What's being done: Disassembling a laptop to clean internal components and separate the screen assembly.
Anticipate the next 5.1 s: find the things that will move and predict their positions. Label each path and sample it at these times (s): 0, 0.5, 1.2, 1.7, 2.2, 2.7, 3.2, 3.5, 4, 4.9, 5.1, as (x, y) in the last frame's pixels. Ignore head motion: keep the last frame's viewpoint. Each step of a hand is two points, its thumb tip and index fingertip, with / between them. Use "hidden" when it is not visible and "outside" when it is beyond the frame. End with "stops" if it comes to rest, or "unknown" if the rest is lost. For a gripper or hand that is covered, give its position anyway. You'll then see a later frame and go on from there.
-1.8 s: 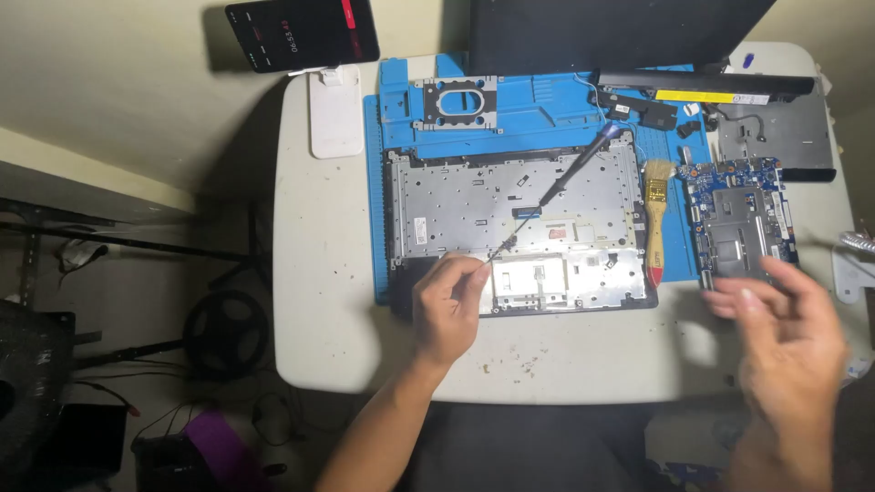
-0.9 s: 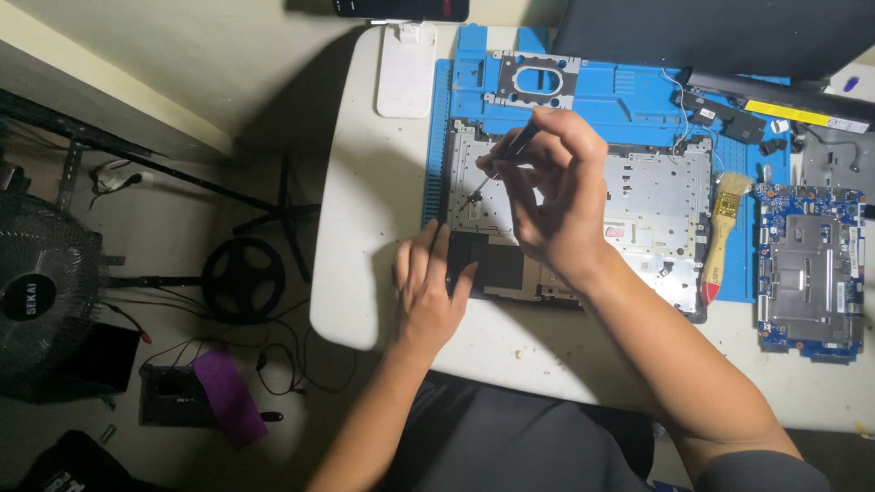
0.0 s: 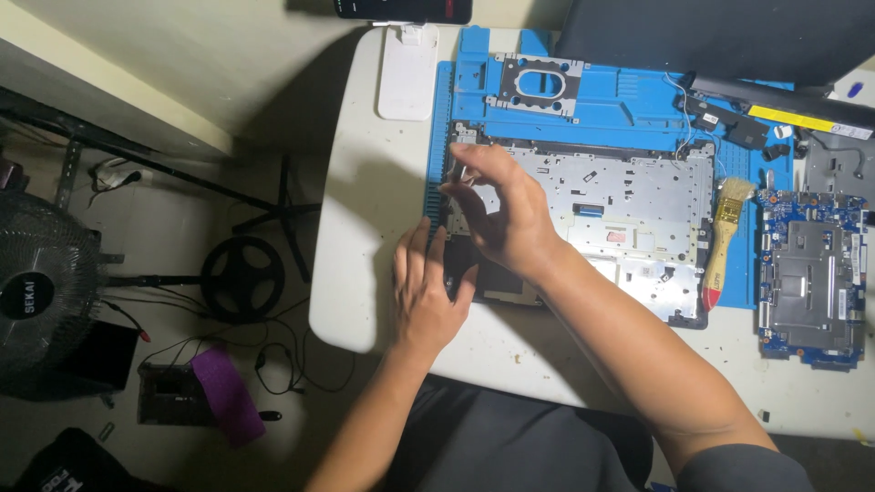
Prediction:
blue-capped precision screwdriver: (462, 175) (445, 192) (439, 196) (436, 184) (433, 181) (461, 161) (507, 120) (493, 131) (513, 117) (496, 127) (490, 124)
left hand: (473, 265)/(443, 230) (441, 188)/(451, 187) (443, 192)/(432, 192) (448, 183)/(436, 179) (462, 188)/(433, 175) (442, 236)/(432, 200) (440, 204)/(440, 205) (440, 182)/(446, 171) (420, 184)/(431, 174) (406, 182)/(420, 148) (439, 160)/(438, 130)
right hand: (449, 182)/(457, 143) (422, 200)/(426, 165) (418, 203)/(420, 176) (432, 182)/(425, 168) (431, 185)/(432, 160) (449, 153)/(452, 117) (518, 105)/(542, 62) (506, 108)/(535, 63) (526, 97)/(557, 60) (499, 115)/(520, 80) (477, 120)/(488, 87)

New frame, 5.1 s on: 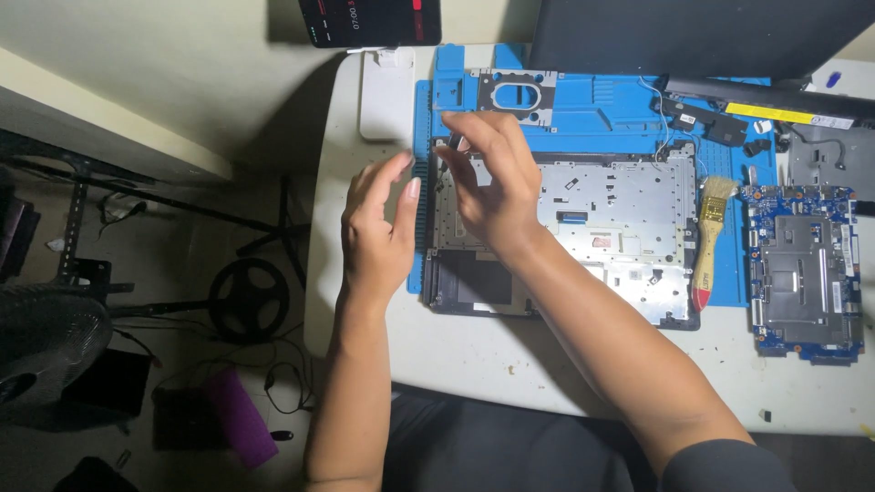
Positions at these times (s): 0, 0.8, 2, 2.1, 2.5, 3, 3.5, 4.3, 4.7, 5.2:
blue-capped precision screwdriver: (455, 145) (399, 156) (416, 151) (415, 156) (421, 153) (491, 138) (518, 140) (441, 119) (442, 119) (418, 108)
left hand: (412, 181)/(410, 153) (409, 154)/(409, 165) (407, 162)/(421, 163) (411, 159)/(414, 160) (424, 163)/(418, 164) (448, 207)/(436, 184) (450, 191)/(445, 192) (384, 210)/(382, 216) (388, 210)/(387, 214) (410, 121)/(425, 122)
right hand: (444, 141)/(448, 112) (378, 163)/(373, 141) (406, 146)/(390, 129) (388, 166)/(392, 130) (399, 161)/(401, 129) (500, 112)/(517, 66) (536, 107)/(565, 62) (442, 92)/(437, 63) (445, 98)/(435, 68) (397, 107)/(398, 77)

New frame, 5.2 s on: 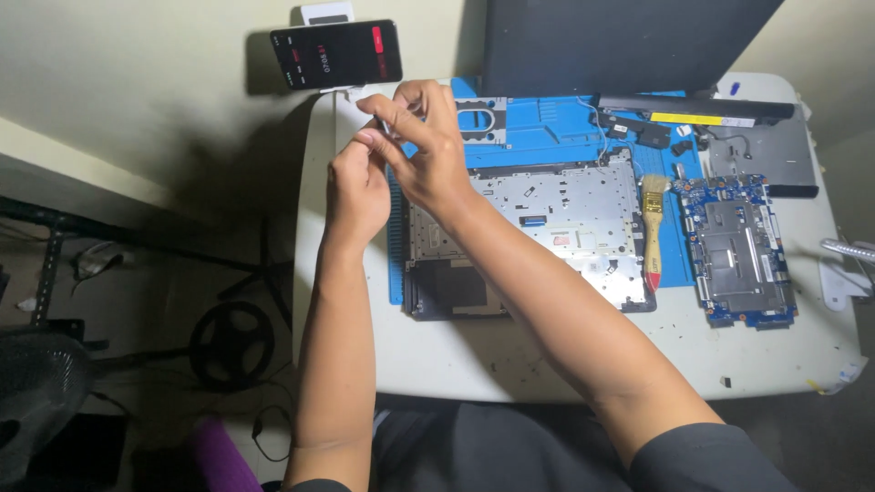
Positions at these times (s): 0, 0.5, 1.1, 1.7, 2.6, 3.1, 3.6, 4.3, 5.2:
blue-capped precision screwdriver: (383, 130) (362, 146) (387, 130) (385, 131) (406, 140) (433, 126) (469, 133) (492, 141) (438, 182)
left hand: (377, 143)/(391, 143) (352, 138)/(362, 150) (390, 140)/(398, 135) (379, 143)/(396, 134) (392, 171)/(389, 164) (411, 197)/(399, 181) (416, 194)/(415, 188) (412, 184)/(418, 178) (403, 215)/(407, 213)
right hand: (364, 129)/(362, 104) (343, 142)/(344, 122) (386, 123)/(373, 101) (378, 124)/(369, 100) (398, 123)/(384, 87) (442, 120)/(443, 79) (488, 117)/(508, 72) (515, 121)/(544, 82) (494, 195)/(513, 153)

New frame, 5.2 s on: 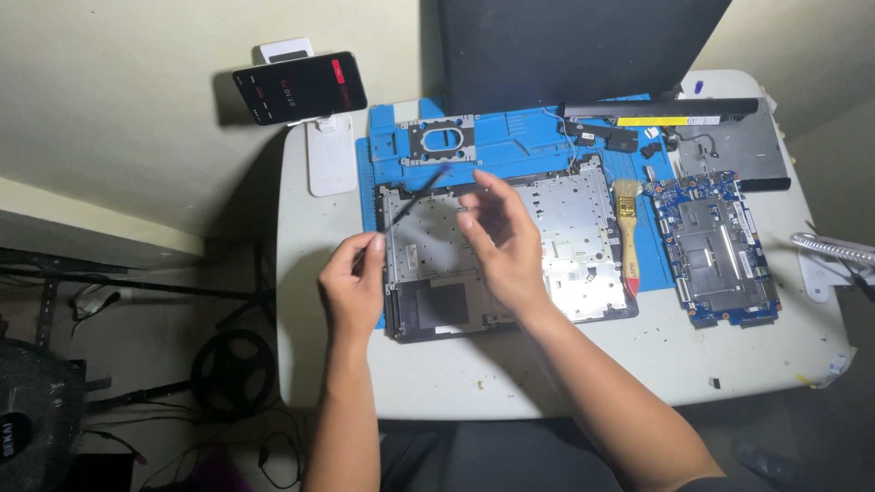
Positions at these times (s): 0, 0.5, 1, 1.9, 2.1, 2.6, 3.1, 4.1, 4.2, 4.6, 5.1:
blue-capped precision screwdriver: (407, 208) (356, 255) (347, 249) (355, 262) stops
wooden paintbrush with red tip: (628, 230) (628, 239) (641, 262) (638, 261) (638, 261) (638, 261) (638, 261) (638, 261) (638, 261) (649, 271) (649, 267)
thin black plastic strip: hidden hidden hidden (380, 240) (380, 240) (392, 229) (557, 283) (675, 232) stops
left hand: (377, 242)/(381, 239) (338, 294)/(338, 297) (353, 305)/(346, 298) (380, 248)/(376, 259) (377, 254)/(374, 256) (391, 259)/(397, 256) (502, 334)/(492, 321) (400, 315)/(392, 305) (400, 318)/(392, 308) (406, 338)/(395, 291) (405, 279)/(370, 282)
right hand: (461, 217)/(476, 175) (629, 271)/(647, 240) (662, 300)/(671, 295) (608, 304)/(632, 287) (607, 304)/(632, 287) (598, 301)/(613, 275) (628, 297)/(630, 287) (571, 334)/(608, 281) (550, 356)/(592, 283) (656, 291)/(676, 259) (665, 294)/(659, 264)

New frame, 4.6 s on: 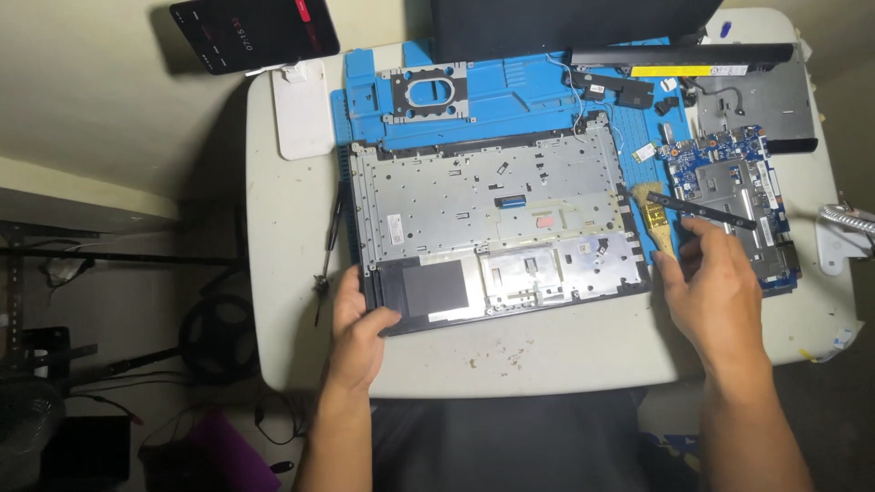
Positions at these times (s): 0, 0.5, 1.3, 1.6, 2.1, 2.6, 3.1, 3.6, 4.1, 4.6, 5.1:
laptop keyboard and palmrest assembly: (498, 225) (495, 229) (492, 153) (500, 155) (500, 153) (498, 153) (497, 154) (493, 156) (496, 156) (500, 160) (504, 158)
wooden paintbrush with red tip: (662, 238) (664, 235) (694, 186) (545, 250) (546, 243) (627, 257) (679, 224) (687, 179) (684, 75) (434, 136) (485, 109)
left hand: (396, 312)/(382, 261) (393, 248)/(356, 248) (389, 195)/(379, 174) (395, 191)/(378, 182) (397, 193)/(382, 184) (395, 195)/(380, 182) (393, 202)/(378, 179) (392, 202)/(377, 180) (395, 195)/(377, 181) stops
right hand: (665, 258)/(690, 223) (677, 263)/(672, 229) (707, 191)/(738, 183) (539, 262)/(546, 253) (539, 250)/(547, 243) (618, 276)/(630, 266) (684, 232)/(693, 229) (684, 184)/(694, 175) (691, 75)/(698, 79) (433, 159)/(442, 138) (491, 118)/(498, 109)

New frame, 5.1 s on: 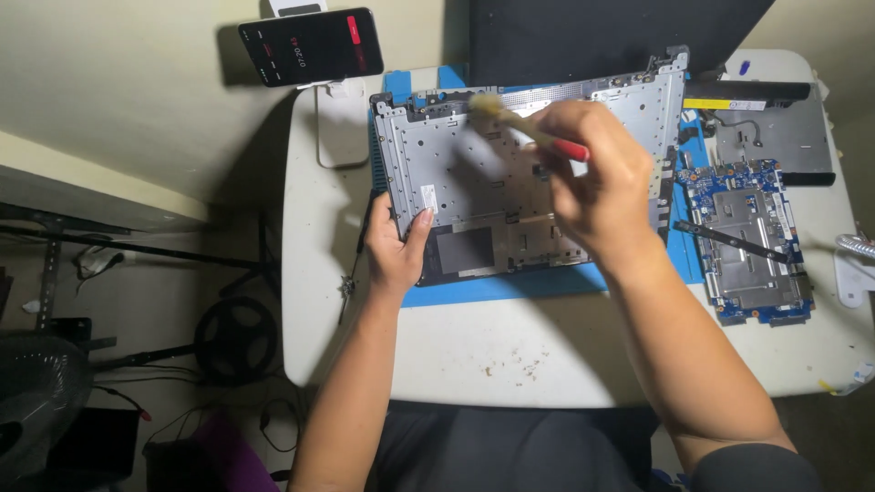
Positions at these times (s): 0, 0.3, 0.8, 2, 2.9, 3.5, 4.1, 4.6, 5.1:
laptop keyboard and palmrest assembly: (532, 178) (531, 175) (529, 173) (526, 177) (618, 154) (607, 176) (563, 269) (541, 260) (537, 259)
wooden paintbrush with red tip: (526, 128) (422, 190) (424, 195) (711, 236) (705, 305) (701, 398) (635, 344) (660, 320) (513, 347)
left hand: (429, 206)/(414, 194) (423, 206)/(404, 190) (364, 214)/(404, 186) (423, 212)/(406, 194) (416, 212)/(415, 203) (542, 187)/(587, 180) (395, 220)/(466, 223) (422, 245)/(405, 242) (416, 245)/(407, 236)
right hand: (527, 138)/(536, 131) (425, 197)/(422, 197) (432, 212)/(435, 216) (736, 241)/(757, 239) (654, 304)/(685, 285) (650, 322)/(678, 329) (558, 358)/(509, 349) (666, 325)/(627, 286) (506, 349)/(505, 327)

